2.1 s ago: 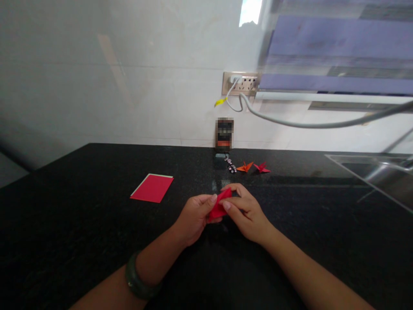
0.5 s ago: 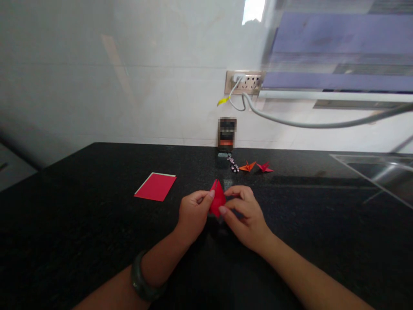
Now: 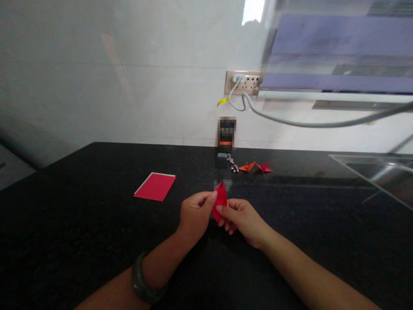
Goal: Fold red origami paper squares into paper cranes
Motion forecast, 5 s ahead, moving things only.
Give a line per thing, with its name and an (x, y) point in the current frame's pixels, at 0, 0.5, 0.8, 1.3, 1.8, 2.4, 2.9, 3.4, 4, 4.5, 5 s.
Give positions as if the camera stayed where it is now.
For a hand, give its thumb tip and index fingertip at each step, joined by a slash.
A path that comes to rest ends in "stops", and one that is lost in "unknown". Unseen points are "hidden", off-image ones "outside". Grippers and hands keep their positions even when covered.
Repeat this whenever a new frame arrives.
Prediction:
partly folded red origami paper: (220, 202) (221, 202) (219, 201) (217, 201) (218, 202) (220, 205) (223, 216) (221, 200) stops
left hand: (216, 194)/(219, 198) (217, 196)/(220, 200) (219, 195)/(221, 193) (219, 195)/(219, 200) (221, 197)/(221, 202) (224, 199)/(225, 202) (226, 204)/(223, 210) (220, 196)/(214, 198) (221, 198)/(224, 198) (223, 200)/(225, 199) (224, 201)/(226, 199)
right hand: (215, 206)/(220, 216) (212, 219)/(217, 223) (223, 200)/(228, 210) (223, 196)/(228, 203) (222, 198)/(227, 204) (222, 199)/(229, 205) (223, 208)/(229, 213) (225, 199)/(227, 202) (225, 200)/(222, 196) (228, 195)/(224, 198) (232, 191)/(227, 195)

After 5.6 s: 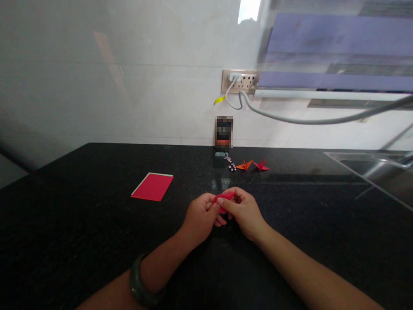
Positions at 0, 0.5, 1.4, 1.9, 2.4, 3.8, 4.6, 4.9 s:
partly folded red origami paper: (223, 200) (223, 202) (220, 196) (220, 198) (223, 200) (212, 189) (211, 202) (212, 201)
left hand: (223, 200)/(223, 204) (224, 202)/(223, 206) (220, 198)/(221, 202) (219, 197)/(220, 203) (223, 201)/(225, 205) (208, 185)/(205, 185) (208, 189)/(209, 203) (208, 186)/(212, 196)
right hand: (218, 199)/(223, 198) (222, 195)/(222, 199) (218, 200)/(223, 201) (228, 189)/(228, 203) (231, 187)/(231, 197) (221, 198)/(224, 206) (214, 212)/(222, 224) (214, 211)/(222, 224)

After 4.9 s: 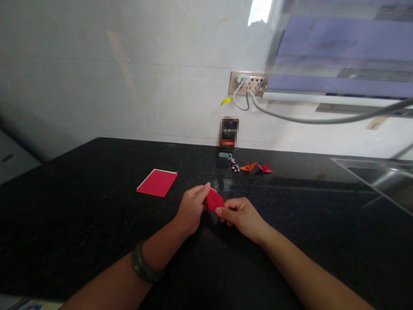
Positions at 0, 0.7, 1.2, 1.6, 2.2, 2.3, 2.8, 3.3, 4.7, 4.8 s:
left hand: (212, 184)/(215, 194) (222, 194)/(220, 199) (225, 198)/(222, 201) (223, 198)/(223, 201) (223, 200)/(219, 211) (223, 201)/(218, 213) (220, 199)/(217, 210) (222, 199)/(221, 207) (223, 199)/(220, 211) (223, 199)/(219, 211)
right hand: (217, 209)/(224, 222) (224, 197)/(226, 199) (224, 198)/(225, 201) (225, 200)/(227, 203) (227, 202)/(230, 207) (227, 202)/(231, 208) (226, 198)/(227, 204) (226, 196)/(227, 203) (225, 195)/(227, 203) (226, 195)/(230, 205)

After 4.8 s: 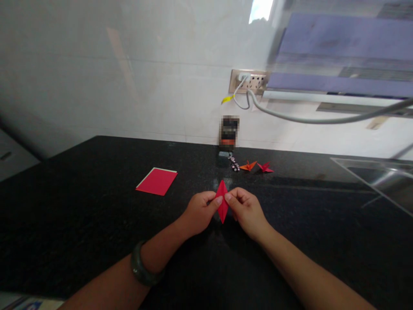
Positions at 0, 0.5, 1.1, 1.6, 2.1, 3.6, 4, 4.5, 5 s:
partly folded red origami paper: (222, 201) (221, 197) (226, 198) (228, 199) (228, 199) (221, 196) (220, 198) (226, 192) (218, 192)
left hand: (222, 198)/(219, 210) (222, 195)/(221, 205) (221, 193)/(223, 200) (222, 195)/(222, 200) (223, 195)/(223, 201) (219, 192)/(218, 199) (221, 196)/(218, 206) (216, 189)/(216, 191) (222, 194)/(226, 194)
right hand: (225, 194)/(230, 204) (223, 196)/(226, 203) (225, 195)/(226, 199) (224, 195)/(225, 200) (223, 196)/(226, 201) (225, 195)/(223, 199) (223, 197)/(225, 206) (229, 191)/(231, 198) (227, 196)/(223, 195)

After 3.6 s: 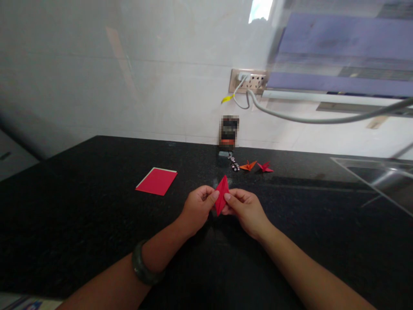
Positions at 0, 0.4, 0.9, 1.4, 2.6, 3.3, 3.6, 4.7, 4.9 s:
partly folded red origami paper: (221, 195) (220, 198) (226, 191) (218, 191) (217, 196) (220, 195) (217, 198) (219, 205) (219, 197)
left hand: (219, 191)/(218, 199) (221, 196)/(218, 205) (216, 188)/(216, 190) (222, 194)/(226, 193) (223, 197)/(223, 202) (225, 197)/(226, 198) (224, 196)/(221, 196) (219, 190)/(221, 200) (217, 189)/(219, 195)
right hand: (225, 195)/(223, 199) (223, 196)/(225, 205) (229, 191)/(231, 197) (227, 195)/(223, 194) (227, 197)/(225, 202) (228, 195)/(226, 202) (226, 200)/(222, 206) (225, 199)/(226, 208) (224, 201)/(225, 197)

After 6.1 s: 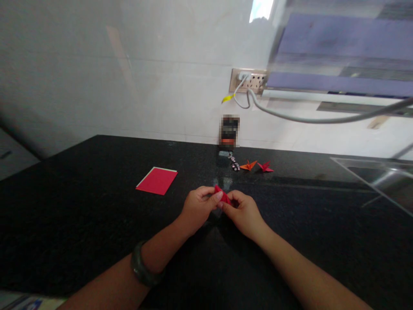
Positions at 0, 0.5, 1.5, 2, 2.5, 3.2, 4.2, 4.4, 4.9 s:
left hand: (223, 194)/(223, 194) (224, 195)/(223, 194) (224, 195)/(224, 198) (221, 194)/(219, 197) (220, 194)/(219, 197) (220, 191)/(218, 201) (221, 192)/(220, 200) (222, 192)/(219, 193) (222, 194)/(217, 194)
right hand: (220, 202)/(223, 206) (223, 196)/(225, 200) (222, 196)/(223, 200) (219, 200)/(221, 198) (223, 195)/(222, 198) (224, 197)/(225, 204) (226, 193)/(225, 202) stops

